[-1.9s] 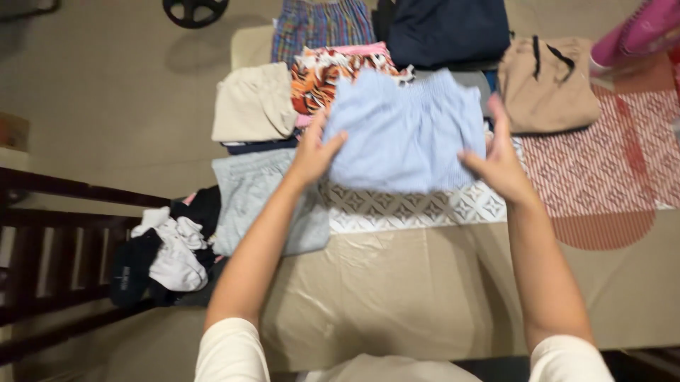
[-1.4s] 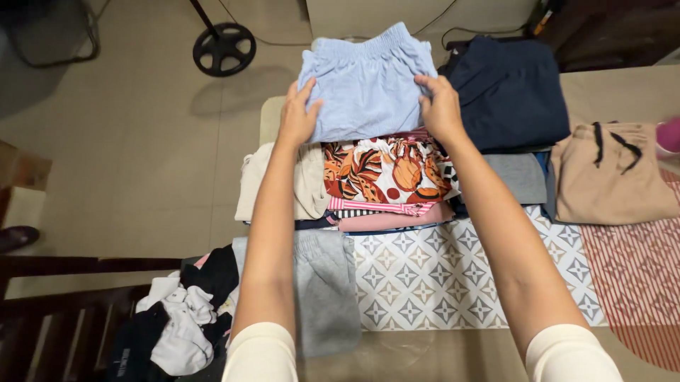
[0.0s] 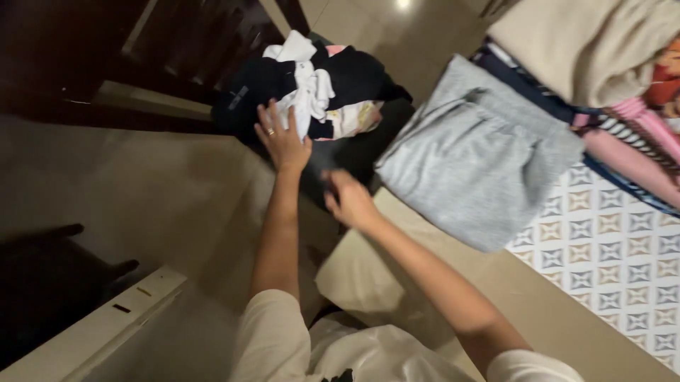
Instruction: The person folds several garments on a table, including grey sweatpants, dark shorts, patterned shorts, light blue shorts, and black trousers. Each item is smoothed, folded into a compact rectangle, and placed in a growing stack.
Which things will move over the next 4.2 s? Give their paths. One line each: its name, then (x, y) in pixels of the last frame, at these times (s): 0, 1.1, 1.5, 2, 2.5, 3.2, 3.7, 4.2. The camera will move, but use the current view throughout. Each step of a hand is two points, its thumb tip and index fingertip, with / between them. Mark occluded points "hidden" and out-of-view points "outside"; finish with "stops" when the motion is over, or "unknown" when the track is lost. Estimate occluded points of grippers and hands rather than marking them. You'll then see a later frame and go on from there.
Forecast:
white shorts with pink and yellow print: (353, 119) (335, 169) (349, 251) (413, 308) (475, 324) outside outside outside
left hand: (307, 138)/(291, 106) (304, 149)/(289, 104) (302, 139)/(279, 101) (344, 205)/(342, 180) (413, 321)/(421, 310) (536, 362)/(534, 355) outside outside
right hand: (332, 195)/(329, 177) (329, 206)/(329, 199) (372, 314)/(371, 297) outside/(472, 335) (504, 356)/(534, 352) outside outside outside

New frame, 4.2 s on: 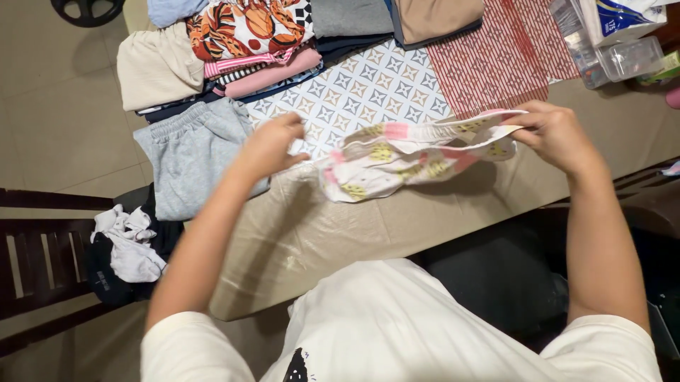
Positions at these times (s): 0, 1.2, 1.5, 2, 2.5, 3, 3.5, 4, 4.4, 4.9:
white shorts with pink and yellow print: (414, 157) (429, 123) (432, 182) (414, 153) (430, 192) (418, 207) (428, 102) (393, 170) (394, 152) (385, 149)
left hand: (306, 156)/(300, 140) (297, 107)/(296, 107) (297, 151)/(297, 140) (401, 173)/(397, 163) (370, 208)/(370, 183) (350, 224)/(346, 205) (355, 163)/(363, 157) (348, 219)/(355, 206) (362, 158)/(353, 156) (355, 157)/(340, 155)
right hand: (509, 132)/(503, 119) (553, 168)/(555, 158) (560, 163)/(568, 149) (411, 190)/(416, 169) (457, 201)/(450, 188) (464, 221)/(452, 215) (467, 184)/(469, 171) (416, 238)/(410, 220) (427, 151)/(434, 144) (418, 150)/(429, 147)

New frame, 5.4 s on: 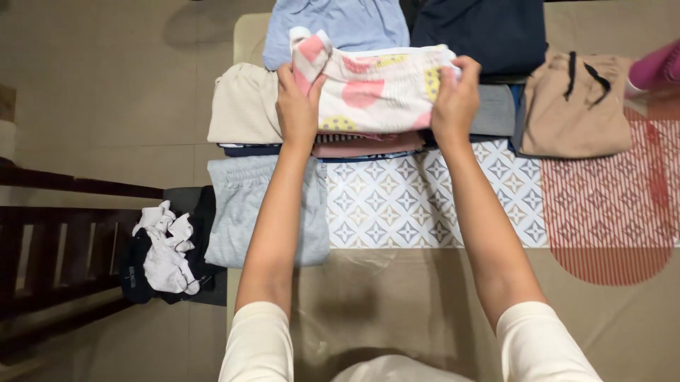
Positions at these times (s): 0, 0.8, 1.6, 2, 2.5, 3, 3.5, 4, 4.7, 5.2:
white shorts with pink and yellow print: (372, 90) (357, 89) hidden hidden hidden (362, 71) stops
black trousers: (202, 233) (202, 233) (202, 233) (241, 204) (210, 223) (195, 312) outside (454, 291) (478, 290) (439, 278)
left hand: (323, 83)/(294, 65) (350, 90)/(338, 54) (203, 273)/(178, 269) (224, 260)/(195, 242) (206, 267)/(199, 253) (181, 273)/(172, 257) (159, 318)/(156, 301) (367, 311)/(355, 305) (471, 303)/(472, 280) (452, 286)/(443, 303)
right hand: (442, 68)/(453, 58) (363, 79)/(369, 55) (232, 277)/(223, 266) (237, 227)/(269, 217) (216, 257)/(220, 247) (238, 351)/(205, 343) outside/(503, 367) (559, 320)/(612, 307) outside (567, 277)/(593, 273)

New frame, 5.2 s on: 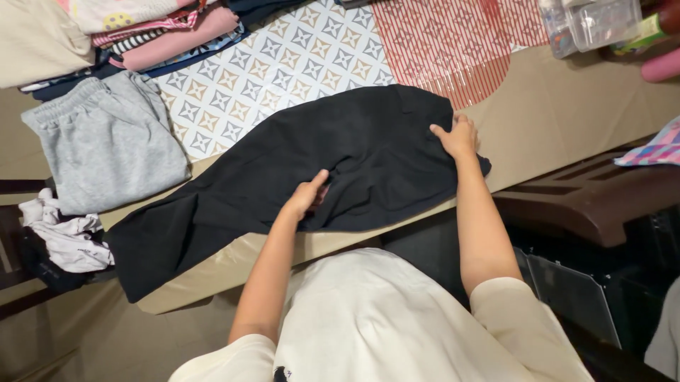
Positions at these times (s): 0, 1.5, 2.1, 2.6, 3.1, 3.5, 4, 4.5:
black trousers: (313, 170) (294, 176) (330, 182) (357, 172) (375, 161) (370, 167) stops
left hand: (325, 172)/(330, 193) (281, 168)/(281, 131) (346, 139)/(346, 144) (404, 112)/(408, 102) (435, 122)/(430, 118) (437, 128)/(430, 121) (440, 131)/(439, 126) (440, 129)/(440, 126)
right hand: (436, 128)/(458, 115) (417, 138)/(437, 105) (466, 171)/(466, 158) (425, 124)/(434, 120) (443, 141)/(447, 133) (445, 134)/(450, 128) (450, 134)/(451, 126) (451, 139)/(451, 131)

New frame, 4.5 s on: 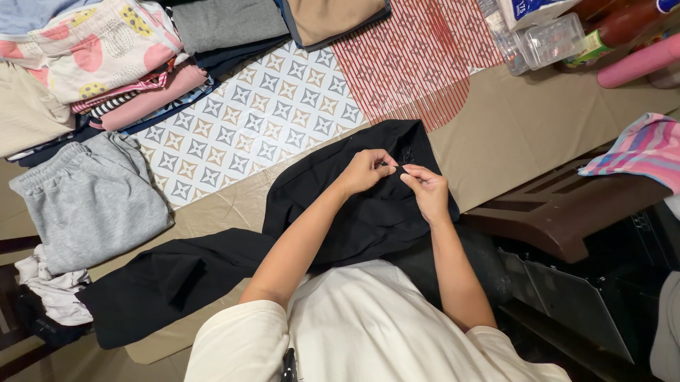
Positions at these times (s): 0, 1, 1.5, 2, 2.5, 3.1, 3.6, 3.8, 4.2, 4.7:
black trousers: (313, 223) (308, 225) (301, 237) (305, 216) (317, 223) (328, 199) (344, 191) (306, 211) (302, 211) (327, 186)
left hand: (391, 171)/(391, 168) (394, 174)/(392, 160) (264, 225)/(245, 222) (230, 284)/(224, 288) (166, 308)/(154, 296) (239, 287)/(230, 300) (259, 271)/(270, 267) (116, 278)/(121, 269) (170, 288)/(126, 289) (172, 284)/(155, 290)
right hand: (404, 178)/(403, 171) (404, 172)/(415, 155) (386, 186)/(403, 165) (444, 134)/(454, 119) (311, 213)/(300, 192) (317, 211)/(312, 186) (370, 196)/(371, 183) (390, 192)/(387, 183) (412, 139)/(411, 137) (464, 116)/(482, 101)

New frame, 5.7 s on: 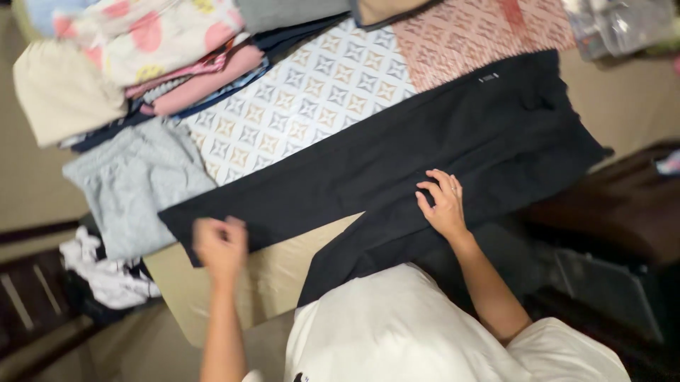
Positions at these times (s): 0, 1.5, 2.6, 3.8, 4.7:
black trousers: (398, 175) (417, 165) (393, 192) (410, 166) (411, 163)
left hand: (233, 220)/(223, 233) (355, 217)/(334, 172) (275, 288)/(277, 275) (205, 195)/(195, 192) (488, 187)/(480, 182)
right hand: (419, 192)/(421, 183) (590, 59)/(589, 65) (589, 166)/(613, 158) (575, 98)/(596, 98) (594, 100)/(609, 107)

